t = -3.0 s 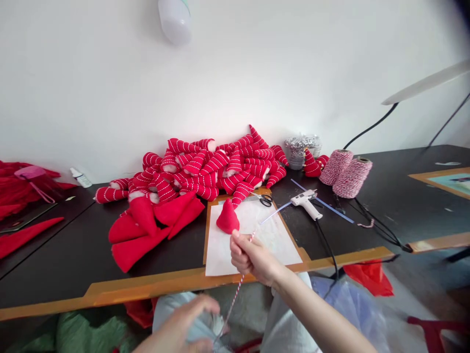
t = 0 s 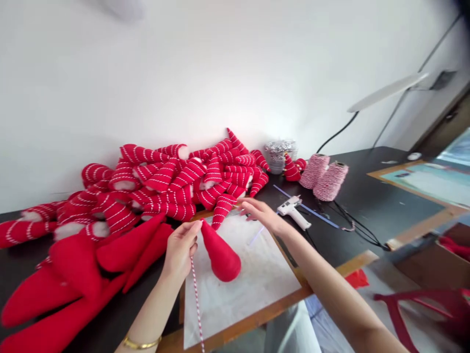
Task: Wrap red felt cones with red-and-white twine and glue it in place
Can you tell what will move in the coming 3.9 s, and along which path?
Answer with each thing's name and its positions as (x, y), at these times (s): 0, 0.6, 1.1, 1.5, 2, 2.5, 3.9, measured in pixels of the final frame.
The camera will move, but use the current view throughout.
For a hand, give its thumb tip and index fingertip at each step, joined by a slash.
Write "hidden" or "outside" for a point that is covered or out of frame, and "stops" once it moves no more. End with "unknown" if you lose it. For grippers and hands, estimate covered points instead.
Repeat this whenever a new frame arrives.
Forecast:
white hot glue gun: (292, 210) (284, 193) (244, 225) stops
right hand: (243, 204)/(237, 203) (273, 200)/(270, 204) (235, 236)/(238, 249) (233, 238)/(236, 251) (234, 237)/(236, 252) (233, 237)/(236, 254) (232, 237)/(233, 253)

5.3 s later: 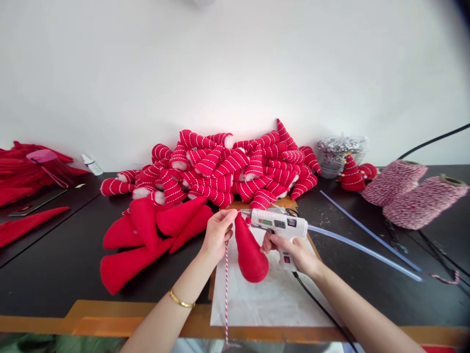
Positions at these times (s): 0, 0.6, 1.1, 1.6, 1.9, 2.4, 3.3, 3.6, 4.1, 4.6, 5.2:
red felt cone: (250, 253) (250, 251) (251, 249) (247, 302) (240, 332) outside (218, 328) (217, 321) (210, 298) (226, 313) (222, 306)
length of red-and-white twine: (226, 284) (226, 284) (228, 285) (224, 316) (238, 292) (238, 328) outside outside outside outside outside
white hot glue gun: (283, 227) (291, 216) (347, 220) (354, 230) stops
left hand: (238, 211)/(234, 217) (237, 211)/(231, 219) (237, 209)/(231, 213) (235, 246)/(235, 240) outside/(234, 311) outside (215, 305)/(203, 311) (215, 300)/(200, 304) (217, 301)/(208, 270) (205, 277)/(240, 281) (204, 276)/(224, 286)
right hand: (271, 235)/(267, 251) (279, 221)/(276, 228) (342, 225)/(345, 215) (247, 278)/(244, 260) (249, 327)/(250, 281) outside/(244, 318) outside outside outside outside outside

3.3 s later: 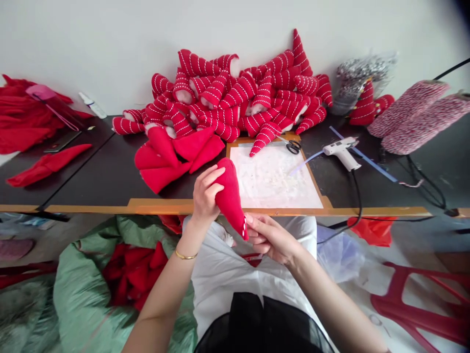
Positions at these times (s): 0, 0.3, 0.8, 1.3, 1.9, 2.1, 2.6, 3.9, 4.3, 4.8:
red felt cone: (230, 194) (229, 192) (222, 185) (234, 191) (231, 189) (234, 187) (232, 185) (237, 183) (243, 181) (236, 191)
length of red-and-white twine: (245, 227) (245, 224) (239, 218) (235, 225) (238, 221) (240, 218) (239, 210) (239, 210) (239, 206) (235, 213)
left hand: (226, 189)/(218, 191) (226, 188)/(215, 190) (228, 180)/(219, 173) (218, 172)/(244, 179) (216, 175)/(232, 182) (219, 172)/(222, 169) (236, 178)/(220, 176) (220, 167)/(244, 174) (222, 170)/(231, 168) (231, 169)/(241, 171)
right hand: (245, 218)/(252, 230) (245, 214)/(243, 228) (232, 220)/(234, 216) (238, 218)/(244, 224) (238, 214)/(239, 220) (237, 210)/(242, 215) (239, 209)/(241, 219) (244, 205)/(246, 210) (241, 203)/(245, 210) (241, 211)/(242, 211)

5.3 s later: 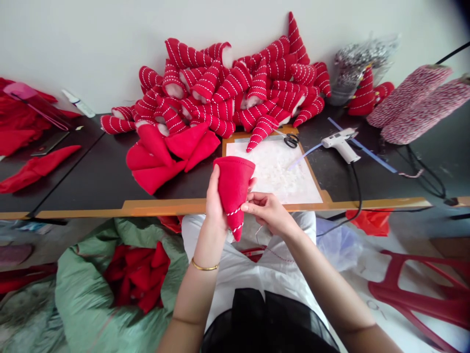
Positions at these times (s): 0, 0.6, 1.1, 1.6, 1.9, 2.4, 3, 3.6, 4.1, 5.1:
red felt cone: (234, 190) (234, 193) (235, 191) (240, 187) (235, 191) (236, 193) (238, 194) (239, 195) (242, 193) (240, 202)
length of red-and-white twine: (235, 212) (236, 210) (238, 203) (241, 200) (238, 205) (238, 204) (240, 207) (241, 198) (242, 195) (241, 199)
left hand: (217, 165)/(239, 169) (232, 170)/(229, 163) (220, 165)/(239, 164) (220, 168)/(218, 163) (242, 176)/(225, 162) (231, 170)/(244, 169) (249, 179)/(222, 162) (228, 168)/(243, 167) (225, 169)/(230, 166) (226, 167)/(243, 170)
right hand: (238, 207)/(240, 207) (239, 208)/(242, 207) (247, 201)/(250, 208) (245, 196)/(248, 200) (241, 204)/(243, 205) (247, 198)/(251, 203) (243, 199)/(248, 202) (250, 194)/(253, 199) stops

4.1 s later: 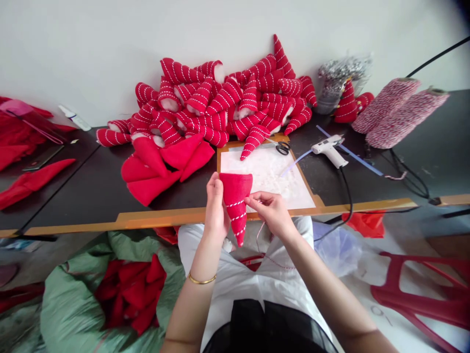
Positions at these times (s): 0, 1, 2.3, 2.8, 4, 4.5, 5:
red felt cone: (236, 202) (235, 210) (239, 208) (239, 212) (241, 210) stops
length of red-and-white twine: (237, 203) (236, 207) (240, 201) (240, 207) (244, 208) (245, 202) (246, 206)
left hand: (219, 179)/(225, 175) (221, 176)/(238, 178) (225, 181)/(220, 176) (234, 187)/(226, 175) (244, 191)/(230, 177) (238, 193)/(235, 174) (248, 196)/(228, 175)
right hand: (243, 200)/(245, 205) (244, 200)/(245, 206) (248, 198)/(248, 202) (246, 200)/(251, 205) (250, 196)/(253, 200) (255, 193)/(252, 195) (246, 200)/(251, 203)

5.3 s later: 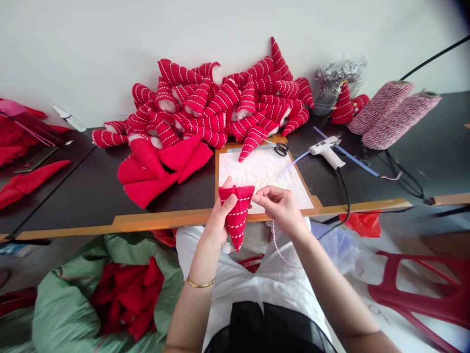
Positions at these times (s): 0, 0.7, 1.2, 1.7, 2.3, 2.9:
red felt cone: (236, 211) (237, 215) (239, 208) (236, 212) (246, 212) (249, 230)
length of red-and-white twine: (243, 200) (241, 200) (243, 194) (242, 194) (249, 195) (248, 209)
left hand: (234, 193)/(230, 179) (221, 190)/(248, 184) (246, 196)/(241, 191) (229, 194)/(247, 198) (256, 208)/(240, 188) (245, 196)/(247, 202)
right hand: (251, 196)/(256, 201) (253, 194)/(251, 200) (253, 194)/(256, 198) (254, 194)/(253, 187) (256, 193)/(257, 197) (251, 198)/(250, 201)

